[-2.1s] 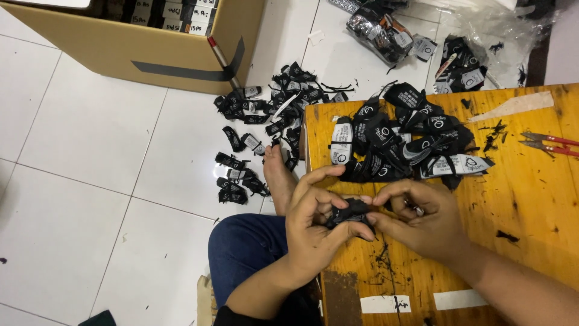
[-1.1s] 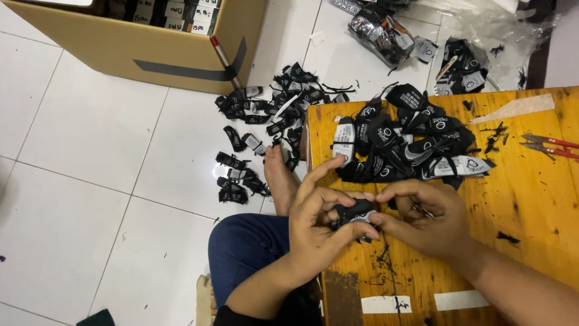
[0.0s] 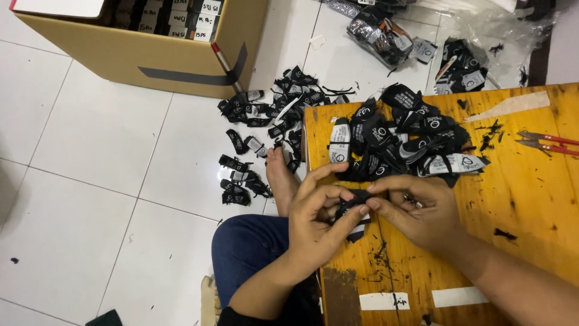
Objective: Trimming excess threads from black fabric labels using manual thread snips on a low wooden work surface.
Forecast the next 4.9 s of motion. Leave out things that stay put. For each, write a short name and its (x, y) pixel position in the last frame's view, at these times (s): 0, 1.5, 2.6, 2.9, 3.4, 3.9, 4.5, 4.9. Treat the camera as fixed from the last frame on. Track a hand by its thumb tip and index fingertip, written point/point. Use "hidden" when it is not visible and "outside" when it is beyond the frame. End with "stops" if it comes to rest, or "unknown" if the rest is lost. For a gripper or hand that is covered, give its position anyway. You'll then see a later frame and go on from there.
black fabric label bundle: (355, 210) (355, 217) (350, 214) (341, 210) stops
black thread snips: (413, 200) (406, 201) (439, 161) (386, 186) (368, 196) stops
left hand: (365, 209)/(354, 196) (349, 196)/(356, 192) (364, 207)/(361, 199) (350, 200)/(347, 193) (347, 198)/(340, 194) (348, 198)/(344, 190) stops
right hand: (371, 205)/(371, 191) (368, 199)/(369, 197) (405, 168)/(403, 172) (394, 180)/(372, 209) (378, 194)/(398, 224) stops

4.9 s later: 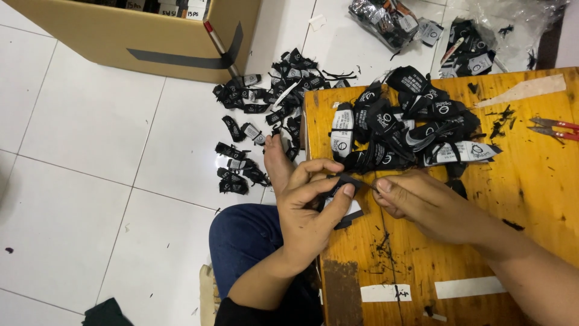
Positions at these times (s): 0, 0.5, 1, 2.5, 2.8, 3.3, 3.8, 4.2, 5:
left hand: (349, 188)/(344, 181) (349, 188)/(344, 182) (356, 192)/(351, 186) (355, 192)/(350, 185) (355, 193)/(352, 184) (358, 194)/(352, 185) (360, 194)/(355, 186) stops

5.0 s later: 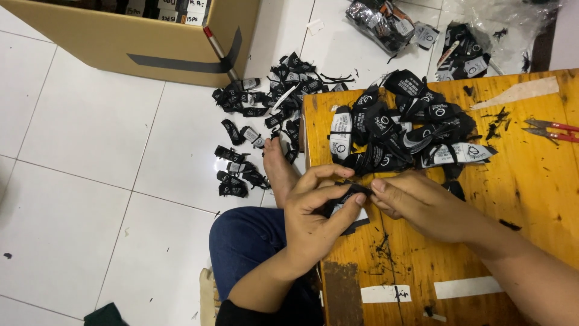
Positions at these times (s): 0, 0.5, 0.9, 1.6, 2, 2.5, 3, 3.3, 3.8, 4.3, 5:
black fabric label bundle: (349, 206) (347, 204) (348, 205) (366, 207) (370, 223) (364, 279) (352, 262) (357, 260) (368, 270) (387, 322) outside
black thread snips: (365, 186) (368, 184) (367, 186) (422, 153) (444, 171) (432, 275) (404, 232) (404, 229) (411, 226) (409, 229) (445, 237)
left hand: (360, 197)/(359, 188) (357, 194)/(355, 184) (358, 195)/(354, 187) (386, 208)/(370, 187) (388, 223)/(375, 199) (400, 299)/(340, 237) (367, 280)/(332, 251) (366, 278)/(327, 250) (356, 291)/(326, 279) (379, 285)/(324, 238) outside
right hand: (374, 186)/(399, 216) (380, 182)/(398, 213) (377, 183)/(400, 213) (405, 158)/(391, 169) (427, 174)/(408, 196) (382, 260)/(373, 272) (365, 258)/(371, 244) (366, 242)/(367, 235) (372, 242)/(374, 235) (370, 254)/(366, 245) (397, 235)/(393, 237)

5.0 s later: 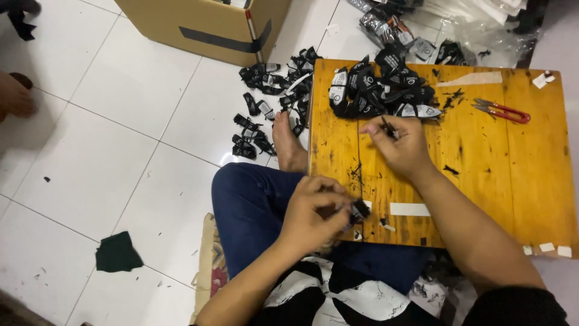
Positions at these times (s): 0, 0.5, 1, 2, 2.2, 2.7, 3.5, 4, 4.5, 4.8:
black fabric label bundle: (357, 212) (349, 194) (364, 218) (352, 222) (347, 211) (359, 212) (353, 201) (358, 206) (359, 207) (359, 202)
black thread snips: (390, 129) (385, 189) (414, 213) (391, 232) (384, 230) (372, 222) (370, 217) (372, 214) (375, 216) (392, 218)
left hand: (348, 210)/(349, 205) (340, 196)/(341, 189) (336, 218)/(347, 185) (347, 238)/(354, 216) (339, 225)/(343, 203) (352, 230)/(356, 209) (348, 220)/(352, 197) (354, 223)/(358, 202) (353, 224)/(358, 202) (354, 223)/(349, 190)
right hand: (361, 127)/(359, 133) (353, 196)/(360, 185) (372, 215)/(381, 214) (366, 221)/(364, 216) (405, 247)/(379, 239) (392, 212)/(385, 242) (394, 208)/(388, 243) (390, 206)/(385, 240) (395, 206)/(391, 241) (382, 216)/(369, 220)

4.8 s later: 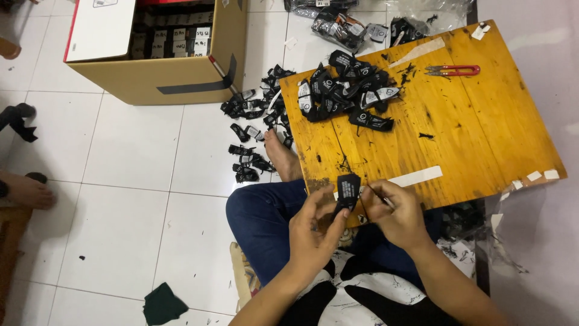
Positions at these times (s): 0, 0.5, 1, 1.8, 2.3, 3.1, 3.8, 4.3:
black fabric label bundle: (346, 194) (361, 197) (363, 192) (372, 185) (361, 188) (375, 182) (366, 188) (469, 219)
black thread snips: (381, 197) (391, 193) (397, 181) (407, 178) (397, 187) (412, 183) (403, 190) (480, 193)
left hand: (348, 213)/(335, 187) (346, 211)/(339, 192) (333, 195)/(342, 181) (340, 207)/(343, 206) (365, 212)/(344, 180) (359, 202)/(347, 179) (370, 205)/(341, 176) (345, 214)/(339, 199)
right hand: (370, 199)/(364, 205) (363, 199)/(378, 212) (372, 187)/(390, 207) (383, 177)/(401, 200) (371, 186)/(386, 208) (388, 182)/(399, 203) (377, 187)/(392, 213) (433, 196)/(453, 174)

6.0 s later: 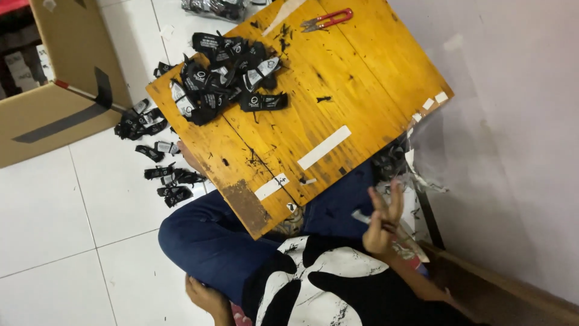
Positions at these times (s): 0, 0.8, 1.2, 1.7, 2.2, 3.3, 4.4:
black thread snips: (364, 218) (323, 212) (323, 212) (323, 212) (358, 241) (270, 200) (267, 203)
black fabric label bundle: (264, 101) (264, 101) (264, 101) (264, 101) (264, 99) (270, 183) (280, 192)
left hand: (192, 280)/(181, 277) (186, 219)/(175, 215) (184, 224)/(170, 214) (207, 227)/(203, 216) (268, 122)/(267, 108) (267, 202)/(230, 171) (245, 198)/(262, 177)
right hand: (370, 219)/(368, 205) (329, 191)/(335, 179) (346, 185)/(350, 166) (370, 219)/(361, 198) (350, 223)/(345, 215) (268, 187)/(265, 182) (270, 189)/(270, 179)

